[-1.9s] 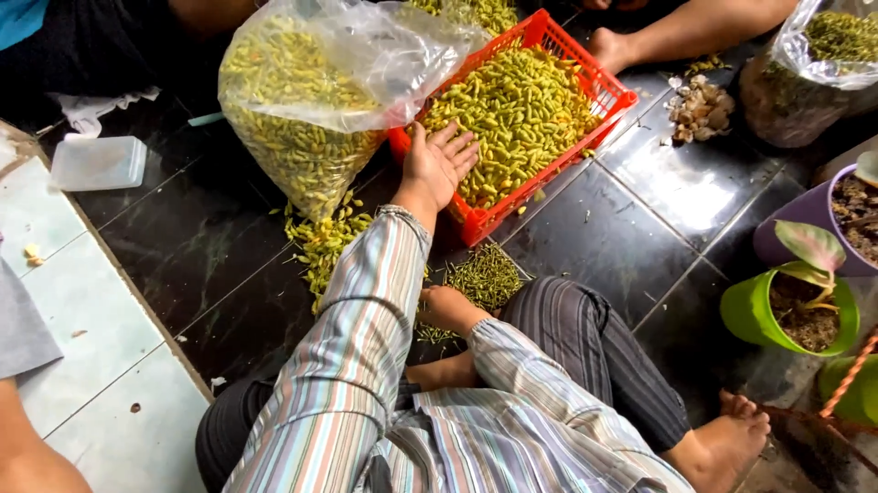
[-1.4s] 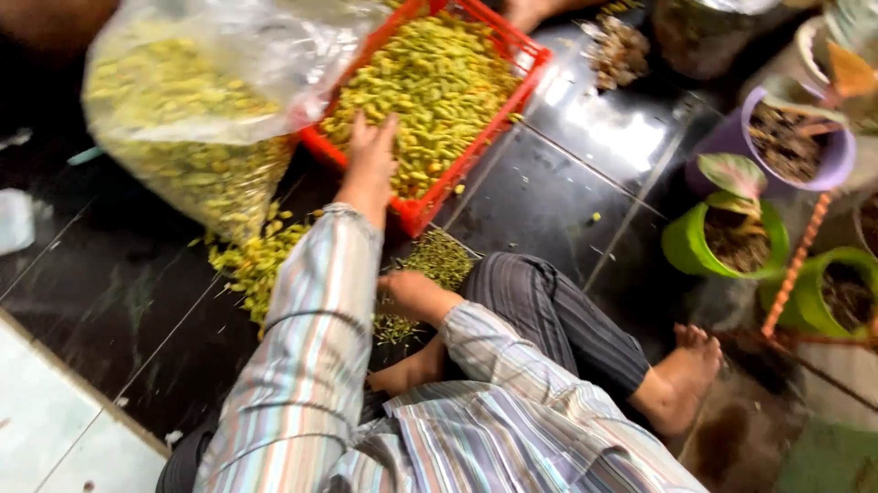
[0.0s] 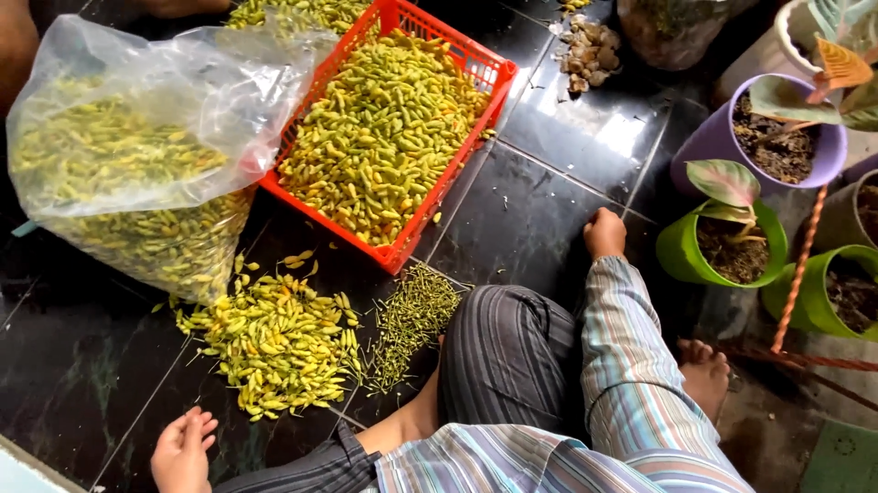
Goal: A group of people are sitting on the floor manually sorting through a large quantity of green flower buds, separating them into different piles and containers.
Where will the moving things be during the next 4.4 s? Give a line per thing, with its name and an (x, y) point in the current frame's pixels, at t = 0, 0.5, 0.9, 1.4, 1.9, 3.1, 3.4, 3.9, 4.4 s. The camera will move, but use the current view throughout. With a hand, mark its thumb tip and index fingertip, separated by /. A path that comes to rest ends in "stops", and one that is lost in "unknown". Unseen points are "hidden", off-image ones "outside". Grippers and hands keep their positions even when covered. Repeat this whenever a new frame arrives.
left hand: (195, 418)/(197, 413) (208, 412)/(211, 408) (211, 413)/(211, 407) (215, 411)/(214, 404) (222, 405)/(222, 397) (242, 392)/(234, 386) (269, 398)/(261, 388) (348, 394)/(335, 379) (353, 385)/(350, 388)
right hand: (591, 225)/(594, 222) (573, 219)/(573, 216) (510, 224)/(489, 207) (514, 208)/(501, 190) (448, 217)/(456, 205) (368, 215)/(371, 219) (341, 318)/(334, 312) (346, 358)/(350, 358) (337, 389)/(345, 384)

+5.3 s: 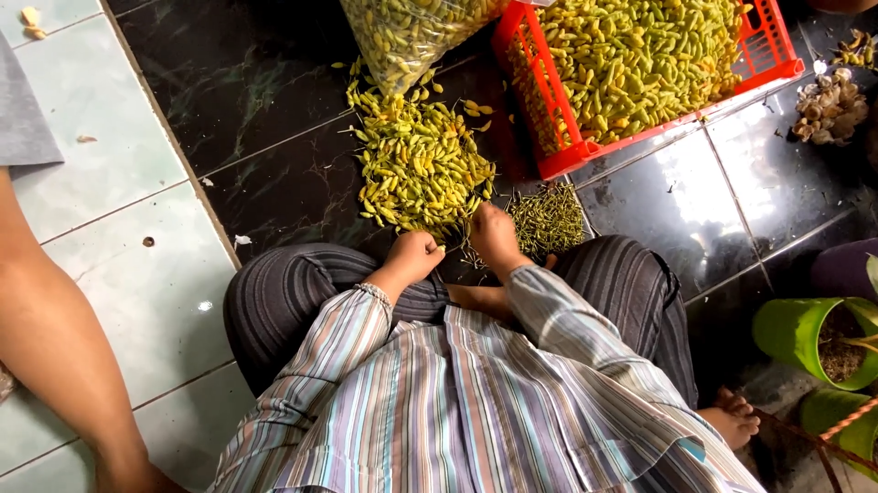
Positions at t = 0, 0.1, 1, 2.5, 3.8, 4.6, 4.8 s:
left hand: (440, 253)/(436, 258) (439, 251)/(434, 255) (440, 244)/(433, 242) (424, 231)/(428, 216) (443, 231)/(439, 243) (452, 243)/(447, 249) (452, 246)/(448, 251)
right hand: (471, 225)/(474, 223) (478, 227)/(476, 214) (490, 208)/(493, 201) (786, 356)/(788, 346) (442, 249)/(445, 242) (456, 240)/(462, 246) (482, 234)/(486, 238)

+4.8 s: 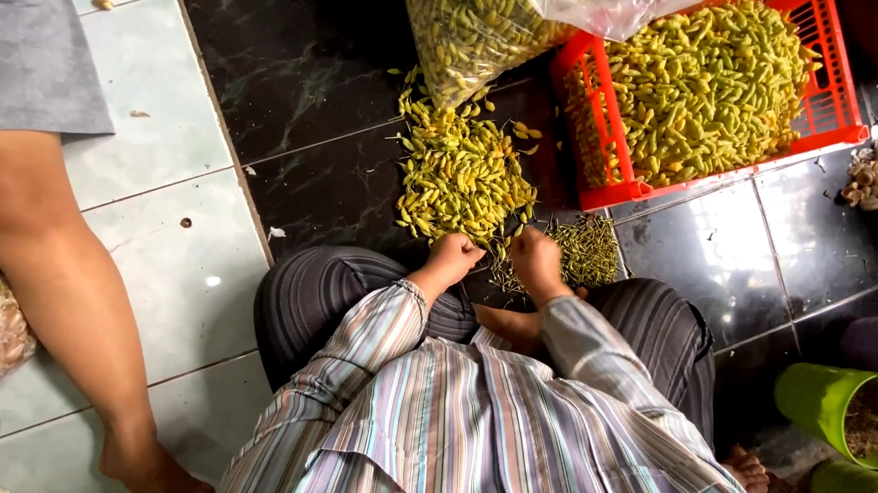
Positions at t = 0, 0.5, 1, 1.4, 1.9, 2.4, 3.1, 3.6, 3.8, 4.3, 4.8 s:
left hand: (481, 251)/(476, 255) (498, 232)/(496, 241) (425, 217)/(450, 223) (464, 224)/(463, 230) (464, 224)/(462, 226) (470, 230)/(470, 231) (471, 226)/(469, 232) (459, 216)/(457, 217) (459, 214)/(461, 217) (470, 224)/(468, 227) (487, 242)/(481, 239)
right hand: (513, 243)/(517, 247) (513, 227)/(521, 223) (488, 239)/(494, 242) (473, 234)/(475, 233) (510, 231)/(515, 227) (498, 228)/(512, 230) (485, 235)/(489, 239) (525, 232)/(521, 224) (512, 240)/(509, 233) (515, 240)/(513, 230) (489, 233)/(493, 232)

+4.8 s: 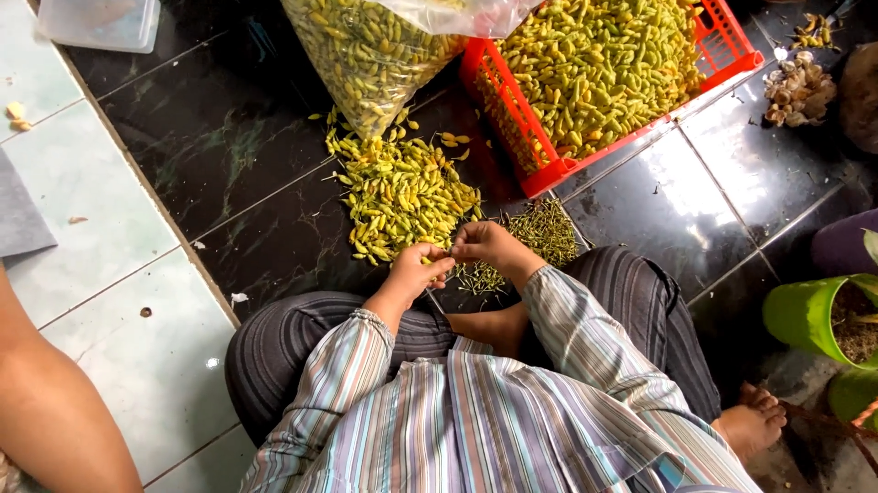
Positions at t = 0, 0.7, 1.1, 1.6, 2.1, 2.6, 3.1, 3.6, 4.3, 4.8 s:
left hand: (453, 261)/(448, 258) (435, 246)/(434, 250) (447, 259)/(445, 254) (443, 260)/(443, 264) (424, 240)/(429, 244) (435, 241)/(436, 246) (439, 247)/(435, 247) (437, 256)/(433, 250) (446, 266)/(444, 256) (443, 263)/(447, 254)
right hand: (451, 252)/(455, 250) (469, 247)/(476, 240) (452, 247)/(455, 248) (447, 247)/(454, 248) (449, 249)/(456, 244) (449, 248)/(449, 246) (443, 246)/(444, 251) (440, 247)/(445, 256) (449, 247)/(447, 246) (483, 240)/(493, 240)

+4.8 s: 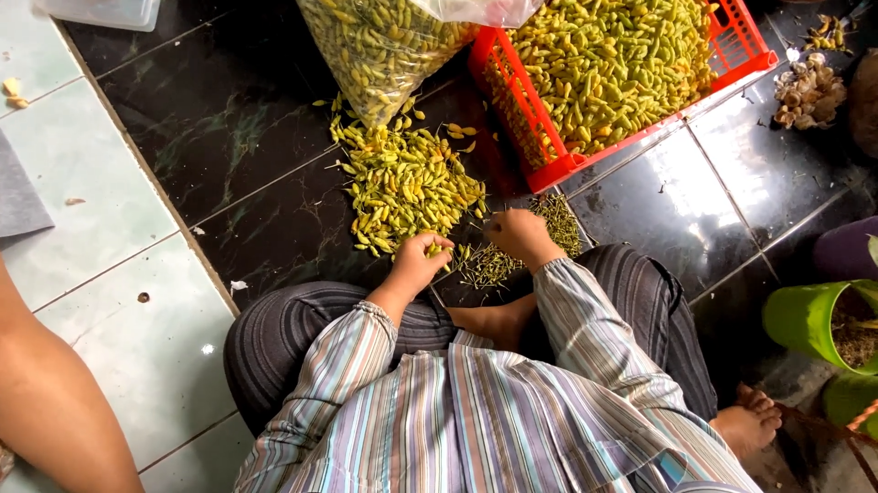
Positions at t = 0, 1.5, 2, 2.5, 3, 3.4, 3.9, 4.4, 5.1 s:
left hand: (446, 254)/(450, 245) (444, 240)/(441, 241) (433, 237)/(433, 237) (441, 240)/(440, 243) (447, 246)/(444, 251) (439, 242)/(434, 241) (441, 243)/(441, 249) (447, 246)/(447, 245) (420, 228)/(421, 228)
right hand: (486, 232)/(496, 232) (449, 239)/(452, 242) (477, 242)/(479, 238) (465, 250)/(468, 247) (456, 247)/(463, 250) (463, 246)/(469, 236) (462, 245)/(464, 239) (455, 246)/(456, 248) (445, 251)/(445, 242)

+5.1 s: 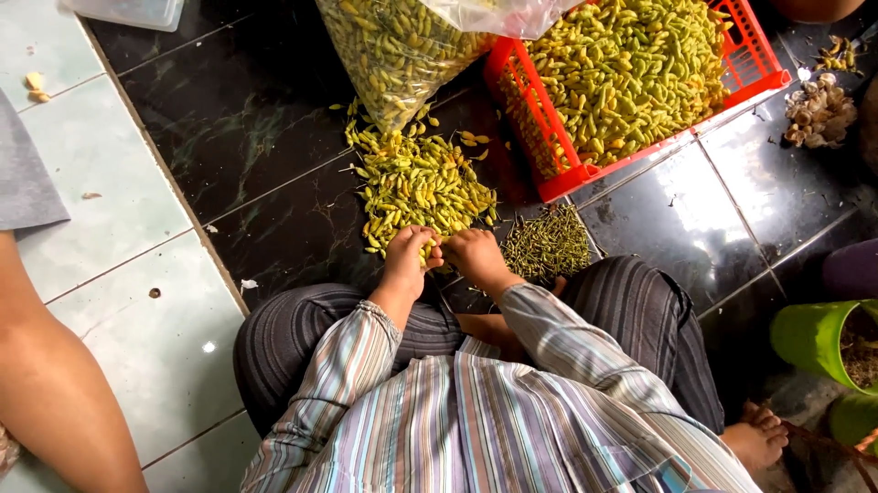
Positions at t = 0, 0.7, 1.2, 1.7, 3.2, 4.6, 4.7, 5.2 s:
right hand: (451, 255)/(451, 246) (449, 245)/(453, 235) (446, 236)/(454, 227) (443, 237)/(448, 233) (451, 221)/(453, 218) (453, 230)/(460, 226) (456, 228)/(461, 224) (455, 239)/(454, 234)

